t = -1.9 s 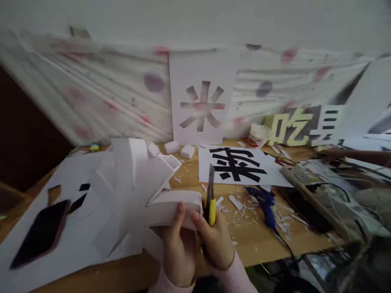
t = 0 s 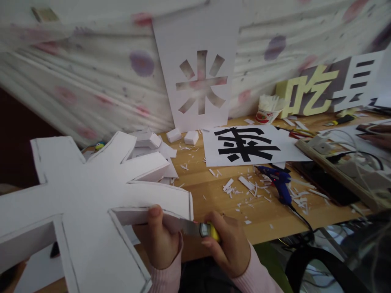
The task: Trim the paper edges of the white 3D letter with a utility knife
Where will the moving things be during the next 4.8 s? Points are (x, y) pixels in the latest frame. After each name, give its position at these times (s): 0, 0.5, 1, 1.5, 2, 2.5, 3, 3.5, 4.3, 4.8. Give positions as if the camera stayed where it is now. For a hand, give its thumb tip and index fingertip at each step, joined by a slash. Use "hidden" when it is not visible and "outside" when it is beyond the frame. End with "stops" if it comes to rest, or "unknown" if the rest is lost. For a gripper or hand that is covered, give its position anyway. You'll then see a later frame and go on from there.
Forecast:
white 3D paper letter: (84, 189) (93, 185) (90, 188) (96, 190) (106, 188) (80, 194) (71, 203) (64, 210) (60, 212) (55, 231)
yellow utility knife: (205, 230) (204, 230) (206, 221) (201, 235) (204, 228) (228, 196) (197, 247) (202, 246) (225, 208) (203, 240)
left hand: (151, 201)/(146, 187) (154, 198)/(148, 188) (140, 201)/(138, 188) (142, 198)/(151, 181) (147, 199)/(154, 182) (128, 202)/(137, 187) (128, 214)/(139, 186) (130, 216)/(142, 190) (109, 228)/(135, 199) (117, 252)/(146, 212)
right hand: (203, 240)/(203, 230) (196, 238)/(203, 231) (206, 218)/(209, 218) (196, 246)/(200, 239) (199, 238)/(202, 225) (223, 200)/(219, 207) (192, 259)/(200, 241) (197, 262)/(204, 244) (224, 201)/(221, 215) (202, 251)/(200, 247)

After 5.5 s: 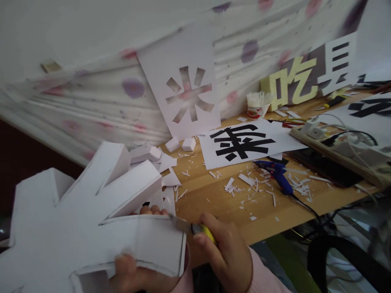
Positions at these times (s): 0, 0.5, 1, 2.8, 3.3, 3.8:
white 3D paper letter: hidden hidden (29, 252) hidden hidden outside
yellow utility knife: (198, 230) (203, 264) (202, 261) (205, 247) (230, 220) (199, 259)
right hand: (196, 223)/(200, 235) (199, 278)/(207, 257) (195, 285)/(209, 259) (202, 269)/(207, 246) (227, 224)/(222, 222) (194, 291)/(201, 257)

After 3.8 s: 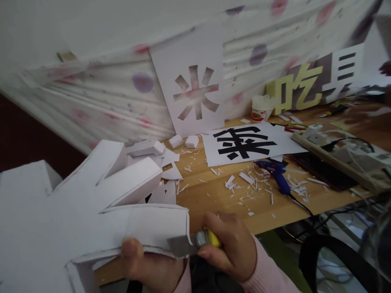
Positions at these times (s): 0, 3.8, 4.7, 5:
white 3D paper letter: (40, 236) hidden hidden (147, 177)
yellow utility knife: (202, 238) (193, 239) (216, 197) (246, 205)
right hand: (200, 259)/(203, 239) (189, 257)/(189, 235) (214, 204)/(216, 203) (218, 200)/(221, 206)

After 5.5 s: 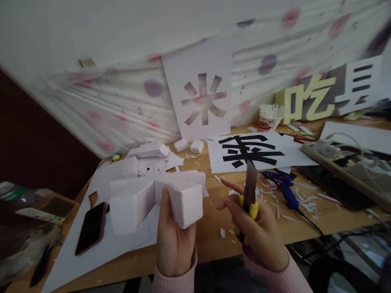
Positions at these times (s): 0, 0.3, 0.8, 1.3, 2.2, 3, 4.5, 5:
white 3D paper letter: (153, 183) (156, 181) (159, 180) (157, 179) (157, 176) (157, 174) (188, 168) (188, 166)
yellow utility knife: (249, 203) (241, 212) (216, 217) (222, 224) (241, 226) (227, 198) (225, 218) (248, 202)
left hand: (166, 194)/(171, 181) (175, 188)/(176, 179) (176, 192)/(180, 187) (182, 191)/(177, 181) (183, 200)/(176, 186) (190, 186)/(177, 173) (196, 189)/(203, 193) (194, 195)/(200, 194)
right hand: (228, 197)/(223, 186) (212, 210)/(213, 190) (207, 226)/(219, 219) (206, 236)/(224, 225) (210, 219)/(210, 218) (203, 201)/(215, 182) (215, 230)/(227, 212) (237, 208)/(247, 203)

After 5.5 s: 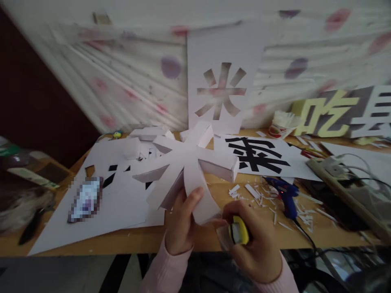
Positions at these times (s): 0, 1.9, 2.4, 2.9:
white 3D paper letter: (188, 155) (187, 145) (199, 149) (193, 154)
yellow utility knife: (236, 233) (227, 206) (221, 202) (217, 201)
left hand: (201, 185)/(200, 182) (195, 188)/(188, 167) unknown
right hand: (217, 223)/(222, 222) (208, 206)/(208, 194) (202, 205)/(202, 193) (199, 205)/(201, 193)

